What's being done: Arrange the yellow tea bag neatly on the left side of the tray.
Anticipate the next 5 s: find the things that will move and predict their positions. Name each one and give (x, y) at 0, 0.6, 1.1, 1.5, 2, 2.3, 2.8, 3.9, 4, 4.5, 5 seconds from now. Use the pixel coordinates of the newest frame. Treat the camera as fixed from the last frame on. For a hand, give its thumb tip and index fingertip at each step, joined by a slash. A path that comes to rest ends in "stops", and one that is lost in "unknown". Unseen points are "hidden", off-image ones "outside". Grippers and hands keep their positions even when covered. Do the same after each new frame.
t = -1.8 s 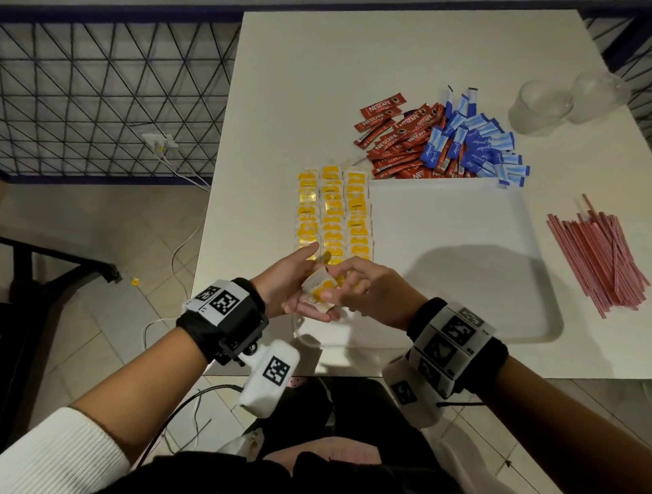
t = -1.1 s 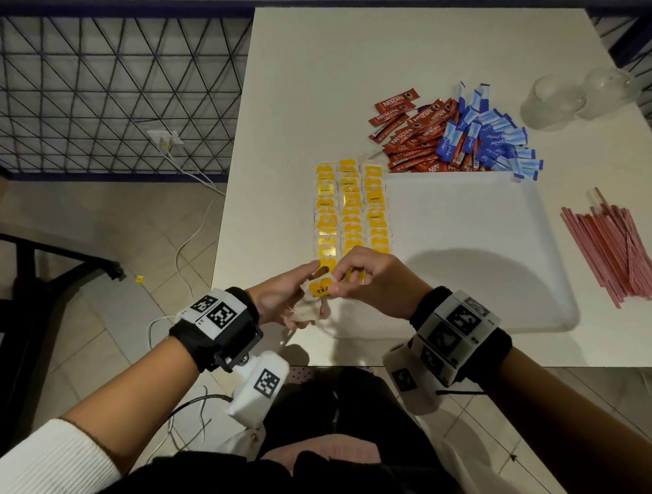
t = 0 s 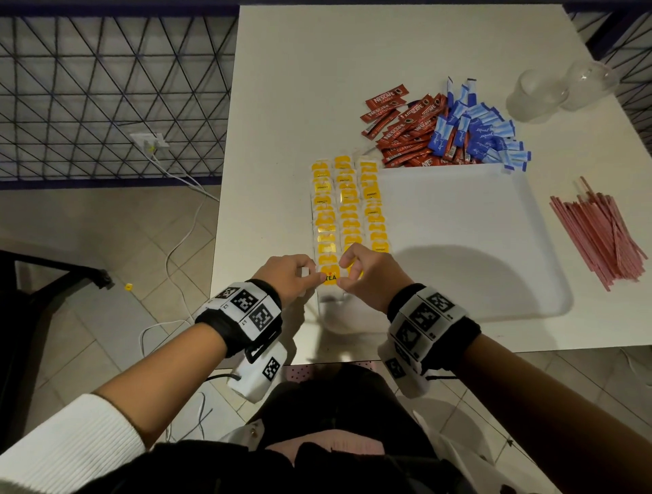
yellow tea bag: hidden hidden (327, 261) (344, 260) (360, 275) (358, 281) (344, 286) (356, 279) stops
left hand: (327, 270)/(315, 279) (314, 232)/(318, 263) (329, 227)/(343, 245) (340, 273)/(342, 266) (350, 281)/(345, 280) (338, 279)/(340, 277) (334, 273)/(349, 279) (343, 287)/(327, 293) (350, 288)/(327, 287) (344, 293)/(328, 275) (345, 253)/(323, 253)
right hand: (336, 276)/(339, 266) (326, 287)/(331, 268) (333, 254)/(331, 254) (349, 257)/(355, 259) (364, 273)/(370, 276) (360, 275)/(365, 277) (349, 281)/(352, 285) (358, 270)/(359, 272) (358, 269)/(363, 274) (354, 298)/(350, 288) (352, 246)/(359, 240)

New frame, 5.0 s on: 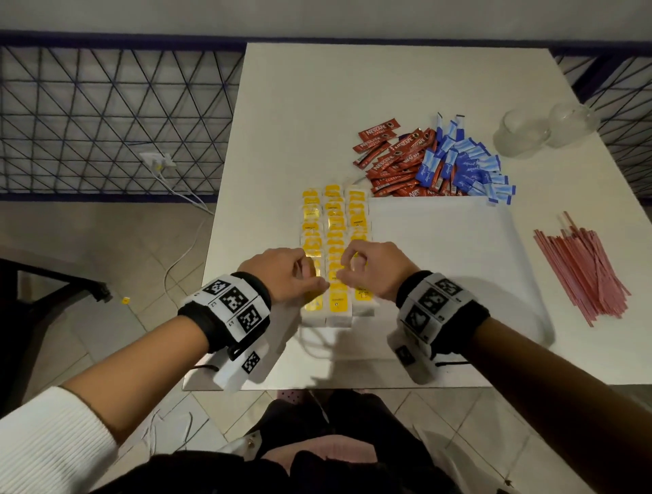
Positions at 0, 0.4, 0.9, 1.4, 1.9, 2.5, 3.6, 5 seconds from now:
yellow tea bag: hidden (356, 179) (343, 175) (332, 171) (313, 142) (321, 200) (328, 289) (364, 310)
left hand: (327, 279)/(305, 278) (323, 181)/(313, 183) (314, 178)/(309, 179) (301, 177)/(299, 179) (302, 134)/(299, 132) (307, 191)/(312, 195) (329, 288)/(319, 287) (361, 307)/(347, 302)
right hand: (334, 272)/(341, 267) (391, 170)/(379, 166) (363, 189)/(342, 172) (343, 179)/(337, 167) (319, 151)/(325, 133) (312, 200)/(312, 188) (319, 302)/(332, 278) (381, 316)/(366, 314)

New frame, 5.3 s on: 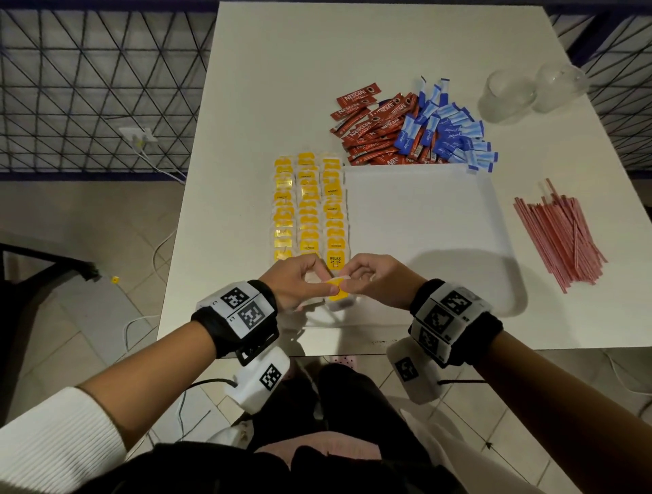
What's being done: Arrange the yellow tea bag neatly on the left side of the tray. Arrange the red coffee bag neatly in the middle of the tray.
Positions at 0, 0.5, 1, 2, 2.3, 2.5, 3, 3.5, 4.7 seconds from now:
yellow tea bag: (339, 290) (337, 272) (336, 272) hidden hidden hidden hidden (336, 273) (336, 273)
bunch of red coffee sachets: (377, 130) (377, 130) (377, 130) (377, 130) (377, 130) (377, 130) (377, 130) (377, 130) (361, 149)
left hand: (340, 287)/(328, 282) (301, 264)/(303, 268) (292, 272)/(302, 265) (279, 295)/(282, 286) (277, 296)/(276, 294) (283, 298)/(276, 290) (290, 301)/(269, 288) (266, 221)/(251, 221) (318, 104)/(319, 101)
right hand: (340, 284)/(341, 281) (339, 262)/(343, 264) (338, 256)/(348, 257) (262, 276)/(278, 287) (289, 294)/(294, 285) (292, 289)/(297, 290) (293, 278)/(302, 281) (319, 215)/(333, 220) (379, 158)/(365, 130)

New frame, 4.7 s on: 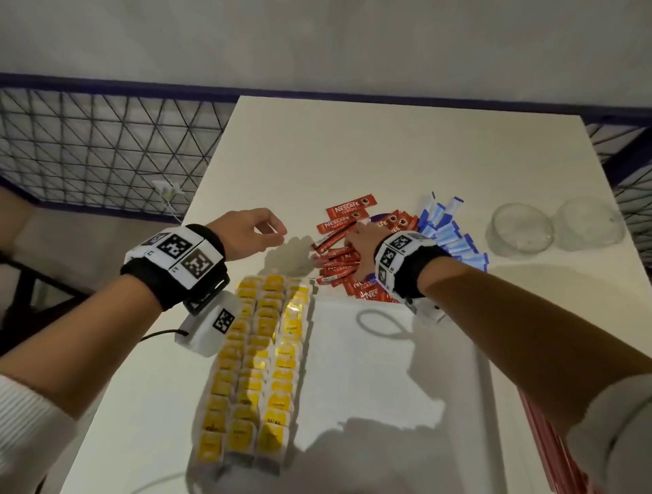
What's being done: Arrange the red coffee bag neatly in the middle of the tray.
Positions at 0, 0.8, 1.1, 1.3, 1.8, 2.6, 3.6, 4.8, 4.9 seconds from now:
bunch of red coffee sachets: (348, 261) (344, 216) (353, 161) (319, 203) (270, 262) (232, 279) (242, 282) (270, 277) (271, 275)
red Nescafe sachet: hidden hidden hidden hidden hidden (268, 338) (355, 325) (320, 292) (322, 293)
left hand: (283, 238)/(285, 234) (283, 209)/(286, 227) (317, 192)/(301, 195) (348, 200)/(339, 221) (295, 253)/(306, 259) (269, 282)/(276, 286) (272, 287)/(275, 285) (301, 288)/(300, 285) (303, 287)/(302, 282)
right hand: (359, 283)/(351, 245) (347, 228)/(348, 215) (334, 173)/(339, 161) (307, 221)/(308, 209) (254, 312)/(287, 249) (264, 343)/(288, 332) (352, 333)/(359, 320) (342, 294)/(343, 288) (339, 294)/(343, 285)

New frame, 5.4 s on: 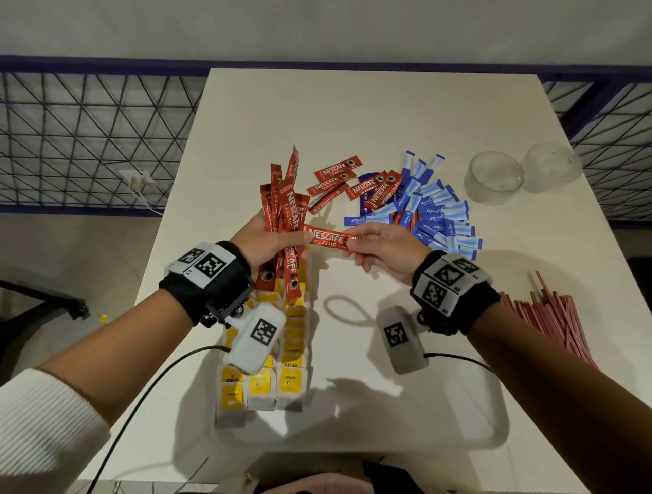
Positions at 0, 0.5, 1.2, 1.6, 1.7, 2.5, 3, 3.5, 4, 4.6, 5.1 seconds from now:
bunch of red coffee sachets: (282, 226) (261, 231) (261, 229) (260, 228) (260, 228) (308, 245) (264, 248) (257, 227) (247, 227) (279, 236) (288, 236)
red Nescafe sachet: (331, 239) (343, 265) (339, 263) (337, 261) (337, 261) (341, 286) (339, 282) (338, 202) (334, 209) (334, 239) (339, 256)
left hand: (310, 235)/(304, 222) (289, 239)/(286, 234) (289, 237)/(287, 235) (288, 235)/(285, 233) (288, 236)/(287, 236) (323, 257)/(331, 257) (295, 247)/(288, 252) (288, 225)/(277, 227) (274, 225)/(267, 230) (312, 219)/(298, 232) (317, 233)/(301, 242)
right hand: (348, 244)/(341, 236) (367, 264)/(364, 264) (347, 267)/(365, 267) (342, 264)/(361, 264) (341, 264)/(363, 264) (349, 223)/(354, 242) (342, 287)/(352, 285) (328, 214)/(343, 211) (333, 222)/(349, 226) (339, 251)/(329, 204) (344, 263)/(340, 258)

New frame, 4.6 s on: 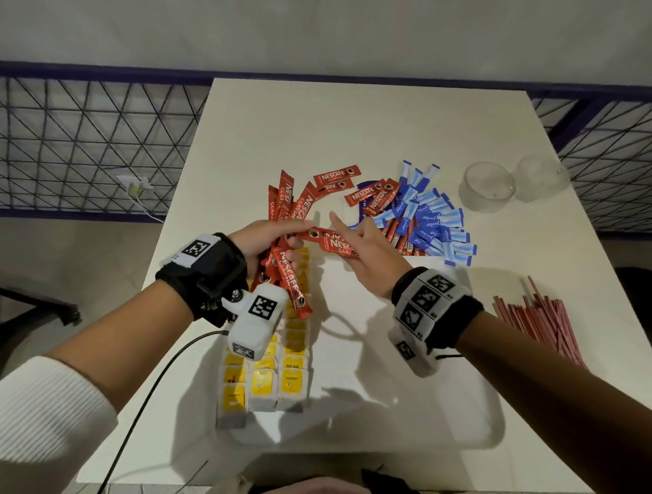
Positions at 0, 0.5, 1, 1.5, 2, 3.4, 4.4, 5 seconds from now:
bunch of red coffee sachets: (284, 238) (292, 239) (271, 232) (262, 228) (254, 229) (267, 232) (283, 237) (294, 249)
red Nescafe sachet: (336, 242) (341, 258) (363, 272) (336, 274) (336, 270) stops
red Nescafe sachet: hidden hidden (362, 258) (348, 259) (339, 263) (340, 282) stops
red Nescafe sachet: hidden hidden hidden hidden hidden (369, 263) hidden (339, 270)
left hand: (316, 223)/(302, 235) (319, 237)/(305, 244) (301, 223)/(287, 227) (292, 223)/(280, 224) (286, 223)/(273, 224) (297, 230)/(287, 233) (315, 239)/(303, 240) (318, 260)/(312, 253)
right hand: (341, 254)/(331, 209) (346, 266)/(341, 261) (348, 278)/(351, 283) (345, 265)/(345, 270) (337, 274)/(339, 269) (360, 282)/(371, 295) (356, 239)/(358, 257) (363, 274)/(359, 266)

